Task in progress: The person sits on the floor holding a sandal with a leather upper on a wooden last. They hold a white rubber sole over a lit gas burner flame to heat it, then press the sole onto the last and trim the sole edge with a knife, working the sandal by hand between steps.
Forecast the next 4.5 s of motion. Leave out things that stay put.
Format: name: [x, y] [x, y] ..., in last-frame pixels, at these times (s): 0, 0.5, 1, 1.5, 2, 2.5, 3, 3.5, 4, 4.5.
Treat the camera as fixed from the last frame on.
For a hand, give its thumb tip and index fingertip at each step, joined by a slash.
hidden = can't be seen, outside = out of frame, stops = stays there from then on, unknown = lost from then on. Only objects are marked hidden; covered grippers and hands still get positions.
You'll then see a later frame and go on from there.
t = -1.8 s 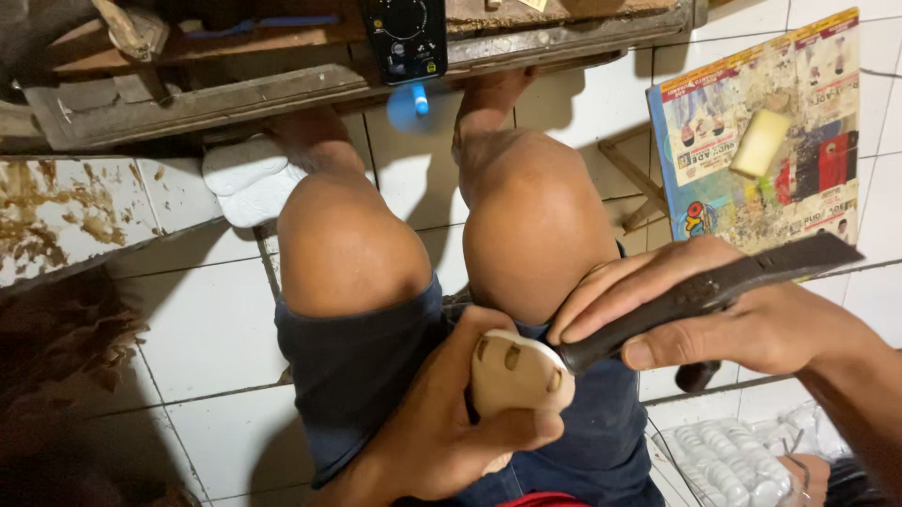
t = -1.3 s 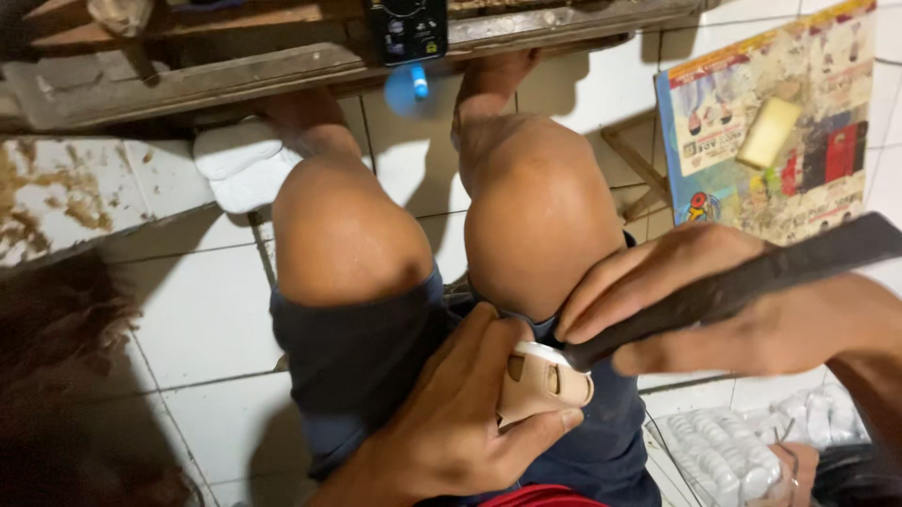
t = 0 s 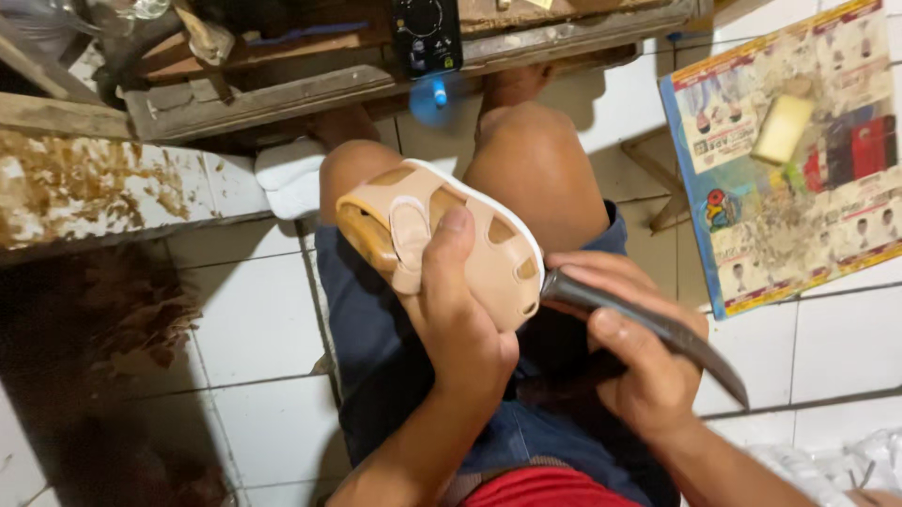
dark metal cobbler's hammer: [645, 323] [628, 353] [633, 350] [643, 300] [657, 277] [678, 255] [653, 314] [621, 268] [640, 284] [633, 279]
beige sandal with white sole on a last: [443, 242] [437, 235] [433, 238] [435, 242] [451, 252] [470, 258] [463, 295] [463, 306] stops
left hand: [452, 223]/[433, 188] [447, 220]/[416, 182] [450, 232]/[362, 182] [480, 257]/[358, 198] [505, 275]/[391, 196] [520, 303]/[429, 193] [445, 297]/[447, 218] [462, 313]/[479, 231] [453, 311]/[475, 231] [491, 330]/[489, 251]
right hand: [595, 318]/[561, 270] [584, 312]/[580, 264] [588, 350]/[561, 308] [602, 313]/[560, 284] [596, 316]/[559, 292] [620, 308]/[578, 287] [589, 339]/[564, 311] [569, 324]/[534, 302] [584, 329]/[548, 299] [582, 311]/[552, 287]

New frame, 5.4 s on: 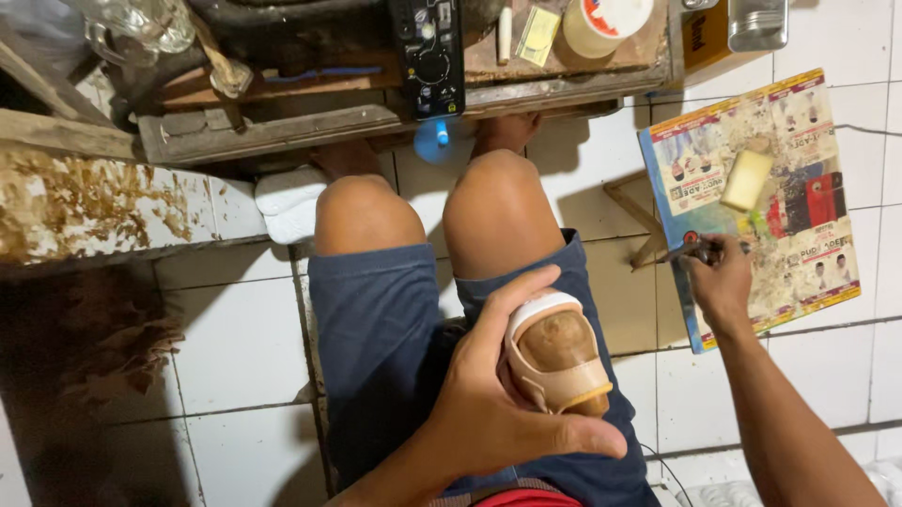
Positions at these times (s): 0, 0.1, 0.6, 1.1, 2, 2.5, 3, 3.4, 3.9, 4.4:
beige sandal with white sole on a last: [558, 355] [567, 357] [582, 354] [571, 416] [590, 249] [574, 280] [591, 322] [550, 327] [571, 353] [583, 362]
left hand: [613, 450]/[561, 285] [623, 446]/[569, 285] [646, 430]/[578, 262] [625, 492]/[602, 379] [601, 281]/[603, 197] [575, 313]/[581, 247] [583, 376]/[583, 269] [542, 343]/[610, 254] [619, 401]/[575, 297] [586, 408]/[541, 313]
right hand: [675, 246]/[699, 224] [675, 248]/[699, 227] [584, 421]/[625, 343] [581, 491]/[577, 337] [612, 324]/[663, 201] [587, 298]/[590, 221] [613, 343]/[596, 262] [614, 358]/[594, 246] [568, 371]/[623, 352] [603, 387]/[641, 375]

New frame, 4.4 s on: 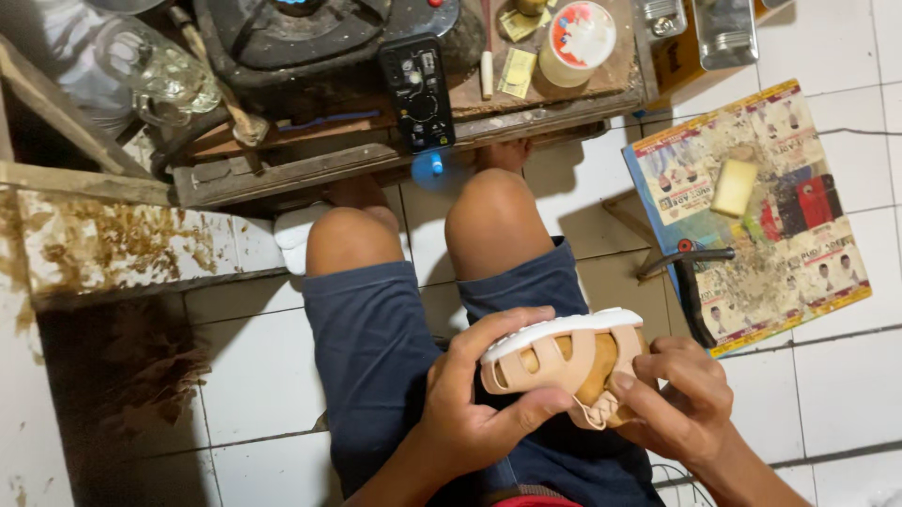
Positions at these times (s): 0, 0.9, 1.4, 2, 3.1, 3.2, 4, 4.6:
beige sandal with white sole on a last: [564, 363] [586, 330] [779, 267] [779, 268] [492, 288] [490, 293] [471, 313] [378, 375]
left hand: [562, 403]/[514, 316] [605, 355]/[526, 288] [575, 337]/[564, 288] [565, 334]/[565, 300] [487, 318]/[486, 236] [481, 332]/[480, 249] [484, 367]/[440, 251] [401, 447]/[321, 319]
right hand: [593, 391]/[622, 374] [585, 380]/[638, 339] [752, 266]/[802, 273] [777, 267]/[782, 271] [616, 316]/[564, 242] [595, 313]/[525, 257] [559, 322]/[497, 284] [438, 278]/[389, 267]

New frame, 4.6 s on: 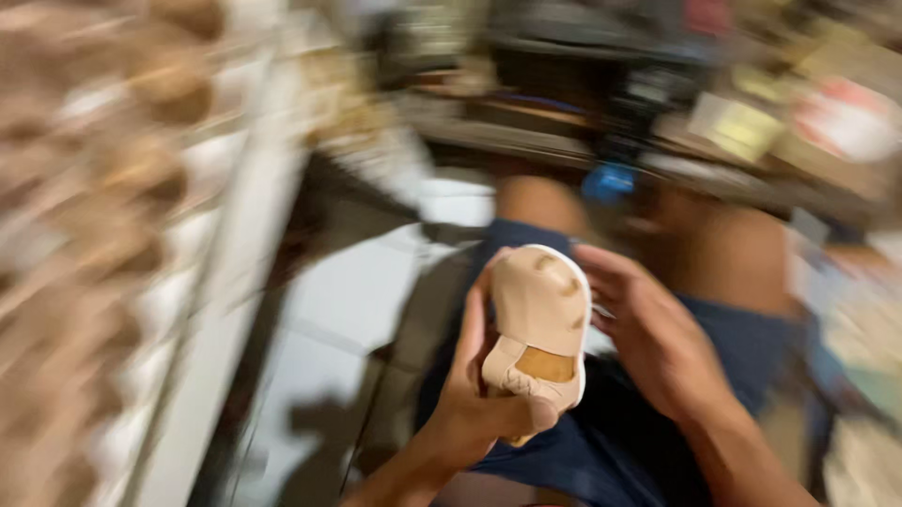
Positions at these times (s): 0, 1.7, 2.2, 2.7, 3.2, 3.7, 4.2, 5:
beige sandal upper on a wooden last: hidden hidden [519, 343] [807, 190] [782, 171] [782, 170] [756, 169] [712, 144]
white rubber sole: hidden hidden hidden hidden hidden hidden [419, 183] outside
right hand: [632, 277]/[571, 249] [491, 298]/[479, 254] [533, 369]/[519, 320] [877, 145]/[780, 138] [876, 124]/[765, 114] [889, 140]/[777, 123] [854, 128]/[748, 120] [783, 106]/[712, 100]

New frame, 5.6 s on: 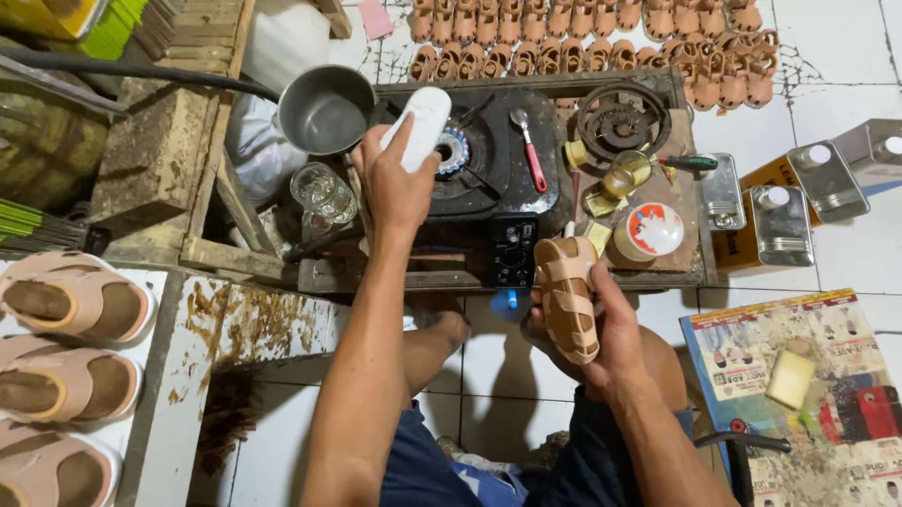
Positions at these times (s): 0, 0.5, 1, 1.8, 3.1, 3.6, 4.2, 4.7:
beige sandal upper on a wooden last: [568, 297] [560, 294] [567, 256] [404, 97] [464, 146] [572, 311] [607, 436] [563, 453]
white rubber sole: [417, 128] [295, 148] [431, 127] [351, 170] [377, 121] [428, 136] [446, 351] [507, 433]
left hand: [440, 148]/[404, 90] [341, 129]/[321, 119] [441, 149]/[396, 90] [337, 151]/[334, 134] [393, 145]/[364, 112] [445, 146]/[410, 106] [390, 329]/[436, 284] [471, 431]/[496, 367]
right hand: [603, 264]/[551, 268] [593, 258]/[541, 271] [592, 220]/[554, 223] [391, 110]/[402, 66] [447, 148]/[467, 135] [604, 274]/[544, 275] [655, 409]/[579, 379] [540, 498]/[601, 425]

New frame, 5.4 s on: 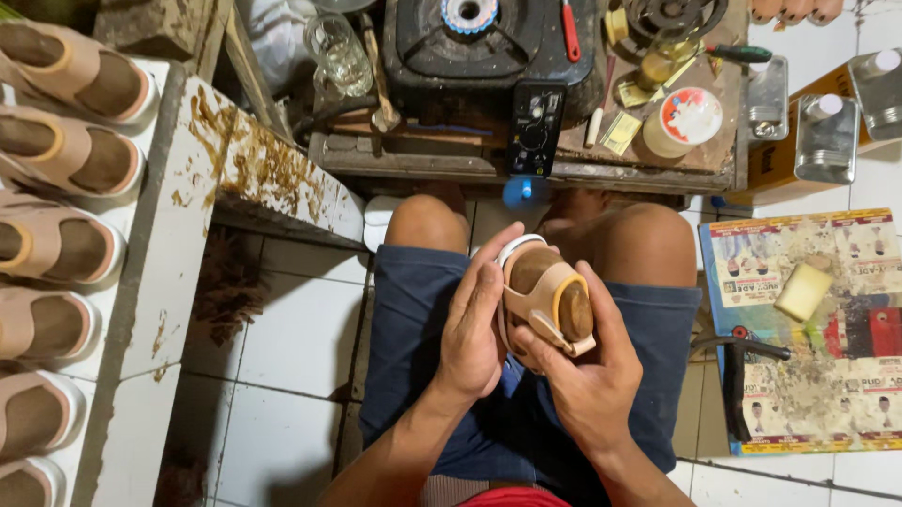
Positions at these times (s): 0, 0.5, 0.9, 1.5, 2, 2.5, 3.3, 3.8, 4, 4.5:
beige sandal upper on a wooden last: [548, 301] [543, 324] [531, 365] [527, 376] [532, 370] [538, 378] [613, 438] outside [548, 492] [534, 484]
white rubber sole: [513, 268] [515, 274] [506, 311] [500, 321] [498, 327] [499, 350] [582, 397] [541, 433] [532, 424] [522, 419]
left hand: [487, 265]/[519, 229] [482, 286]/[518, 249] [462, 334]/[504, 289] [456, 346]/[499, 299] [460, 348]/[500, 306] [466, 376]/[491, 324] [548, 495]/[575, 378] [527, 437]/[540, 434] [509, 426]/[539, 422] [493, 431]/[521, 439]
right hand: [521, 334]/[584, 269] [511, 355]/[580, 297] [493, 396]/[572, 340] [485, 405]/[562, 347] [492, 409]/[563, 340] [504, 417]/[562, 347] [663, 447]/[662, 371] outside/[570, 448] [561, 495]/[556, 431] [539, 480]/[552, 422]

